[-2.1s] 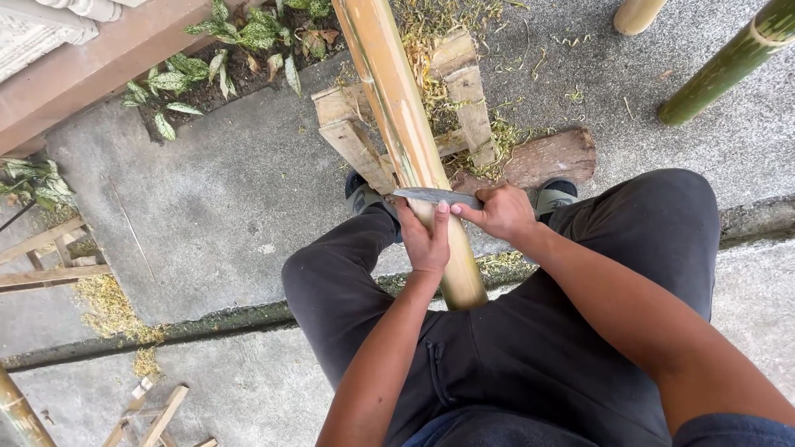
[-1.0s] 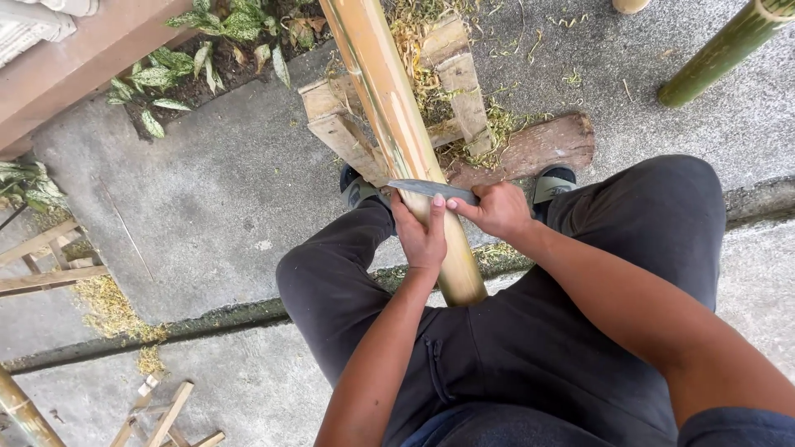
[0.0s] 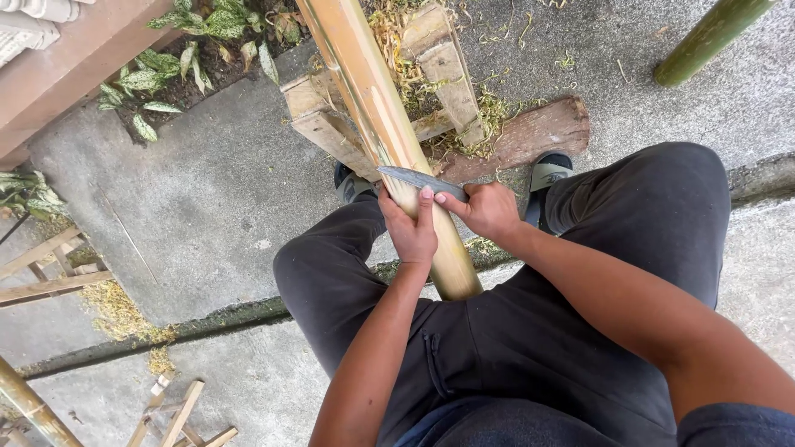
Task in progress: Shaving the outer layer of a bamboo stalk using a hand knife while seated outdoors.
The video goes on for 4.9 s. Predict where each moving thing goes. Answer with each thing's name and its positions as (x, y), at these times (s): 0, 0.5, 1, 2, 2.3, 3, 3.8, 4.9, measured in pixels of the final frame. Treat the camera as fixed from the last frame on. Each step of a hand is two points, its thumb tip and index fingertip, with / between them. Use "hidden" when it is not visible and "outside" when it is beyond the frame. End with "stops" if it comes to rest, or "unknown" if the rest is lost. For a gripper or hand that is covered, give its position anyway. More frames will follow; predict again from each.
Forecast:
hand knife: (430, 183) (437, 190) (435, 184) (481, 187) stops
partly shaved bamboo stalk: (390, 134) (388, 132) (391, 132) (401, 147) (402, 150) stops
left hand: (428, 190)/(386, 177) (420, 190)/(385, 174) (421, 184)/(389, 176) (426, 181)/(392, 170) (432, 180)/(390, 169) (435, 177)/(391, 168) (436, 170)/(393, 165) (436, 169)/(395, 165)
right hand: (437, 198)/(474, 211) (447, 205)/(485, 218) (444, 199)/(477, 217) (491, 203)/(532, 218) (490, 206)/(533, 223) (491, 210)/(534, 233) (488, 211)/(524, 237) (489, 210)/(523, 231)

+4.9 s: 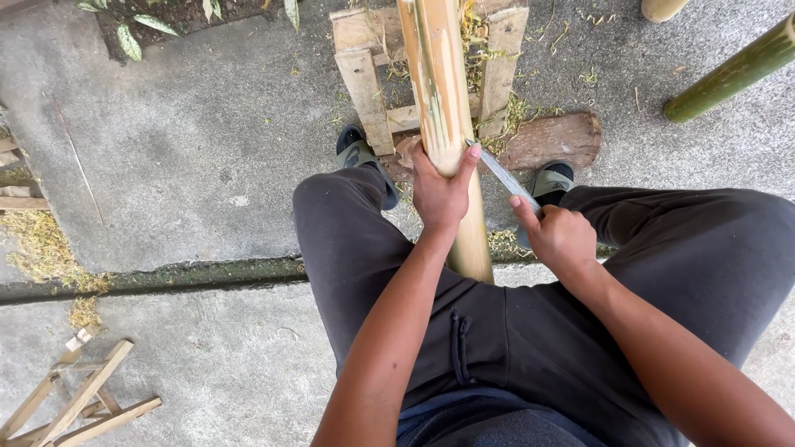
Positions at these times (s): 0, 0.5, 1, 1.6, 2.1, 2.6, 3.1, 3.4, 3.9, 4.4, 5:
hand knife: (508, 181) (515, 182) (507, 179) (504, 180) (499, 176) (508, 178) (507, 180) (511, 182) (508, 180) (500, 157) (489, 165)
left hand: (478, 148)/(429, 137) (477, 150)/(427, 137) (477, 144)/(428, 131) (476, 143)/(427, 131) (474, 141)/(428, 131) (474, 145)/(425, 133) (474, 144)/(425, 134) (474, 147)/(426, 134) (476, 145)/(424, 136) (476, 147)/(424, 138) (466, 164)/(423, 137)
right hand: (515, 203)/(541, 231) (519, 202)/(555, 227) (512, 201)/(543, 229) (506, 200)/(531, 232) (505, 200)/(525, 235) (511, 201)/(544, 227) (510, 203)/(536, 233) (512, 204)/(546, 232) (509, 201)/(539, 229) (510, 184)/(521, 225) (499, 179)/(535, 179)

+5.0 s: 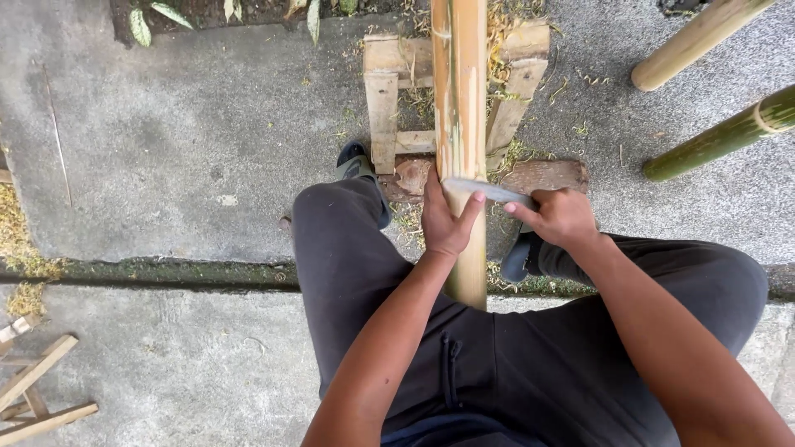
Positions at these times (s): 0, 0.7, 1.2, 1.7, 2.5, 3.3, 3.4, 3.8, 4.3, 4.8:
hand knife: (497, 194) (481, 186) (486, 189) (477, 188) (476, 188) (468, 171) (469, 181) (481, 188) (472, 174) (478, 189)
left hand: (483, 191)/(443, 158) (484, 191)/(430, 154) (488, 195)/(426, 158) (480, 190)/(426, 158) (478, 188)/(429, 156) (471, 183)/(434, 164) (474, 184)/(433, 161) (483, 192)/(427, 155) (478, 186)/(434, 161) (482, 192)/(431, 155)
right hand: (506, 209)/(539, 213) (490, 199)/(521, 167) (496, 202)/(529, 172) (480, 199)/(525, 181) (482, 199)/(525, 190) (472, 190)/(515, 184) (473, 194)/(513, 188) (485, 202)/(523, 184) (476, 192)/(511, 191) (483, 204)/(522, 187)

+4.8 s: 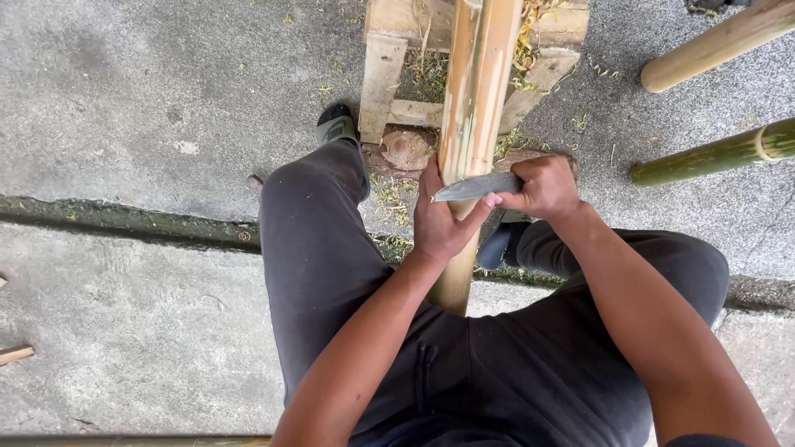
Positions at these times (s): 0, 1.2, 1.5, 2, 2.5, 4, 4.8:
hand knife: (484, 185) (475, 182) (474, 164) (473, 165) (471, 172) (457, 145) (456, 145)
partly shaved bamboo stalk: (467, 148) (464, 143) (465, 141) (464, 126) (468, 128) (457, 107) (455, 103)
left hand: (496, 197)/(445, 147) (484, 190)/(434, 145) (481, 184)/(435, 155) (480, 186)/(440, 163) (481, 187)/(444, 155) (460, 155)/(437, 142) (461, 158)/(430, 136)
right hand: (489, 203)/(529, 189) (479, 197)/(525, 189) (474, 182)/(510, 186) (478, 179)/(510, 179) (472, 189)/(506, 174) (466, 166)/(506, 159) (465, 167)/(507, 152)

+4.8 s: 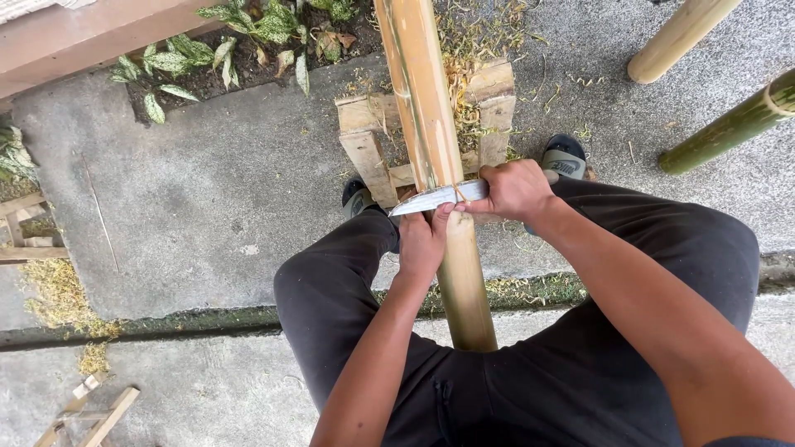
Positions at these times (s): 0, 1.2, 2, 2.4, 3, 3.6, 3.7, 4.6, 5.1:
hand knife: (447, 195) (463, 196) (464, 189) (457, 179) (464, 182) (455, 160) (453, 156) (472, 140) (485, 189)
partly shaved bamboo stalk: (436, 161) (460, 149) stops
left hand: (450, 205)/(424, 193) (436, 185)/(414, 166) (449, 148)/(422, 125) (437, 136)/(411, 116) (444, 133)/(422, 109) (432, 112)/(412, 95) (431, 103)/(411, 87) (466, 83)/(439, 63) (473, 160)/(446, 133)
right hand: (458, 211)/(496, 188) (470, 212)/(504, 190) (452, 211)/(489, 188) (448, 201)/(485, 181) (450, 204)/(491, 187) (443, 181)/(482, 165) (440, 178)/(479, 163) (459, 164)/(504, 138) (480, 219)/(514, 195)

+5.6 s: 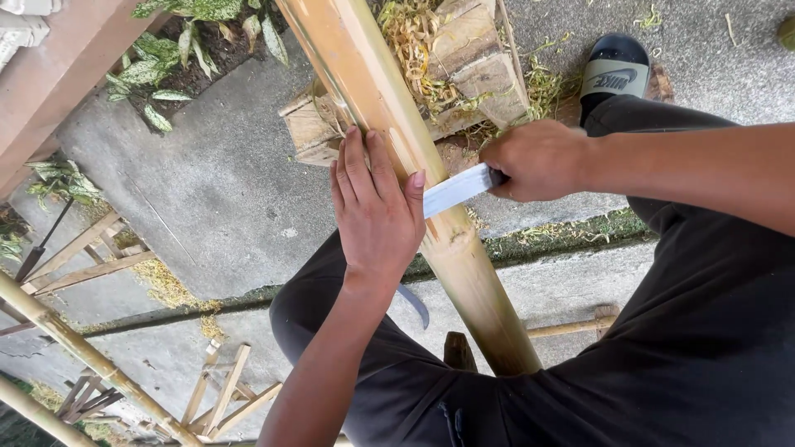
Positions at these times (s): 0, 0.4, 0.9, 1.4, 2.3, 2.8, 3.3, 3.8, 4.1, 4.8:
hand knife: (457, 189) (459, 184) (461, 197) (450, 181) (462, 201) (453, 186) (454, 201) (456, 205) (456, 196) (439, 183)
left hand: (420, 171)/(369, 132) (423, 175)/(367, 139) (426, 168)/(363, 141) (415, 146)/(362, 130) (429, 167)/(366, 130) (419, 150)/(368, 133) (425, 166)/(374, 137) (422, 172)/(369, 138) (424, 158)/(371, 125) (393, 144)/(354, 114)
right hand: (495, 191)/(505, 176) (492, 183)/(513, 168) (496, 193)/(506, 183) (489, 180)/(501, 173) (498, 206)/(506, 195) (487, 185)/(498, 182) (492, 197)/(503, 192) (493, 204)/(506, 198) (495, 196)/(510, 193) (488, 184)/(499, 185)

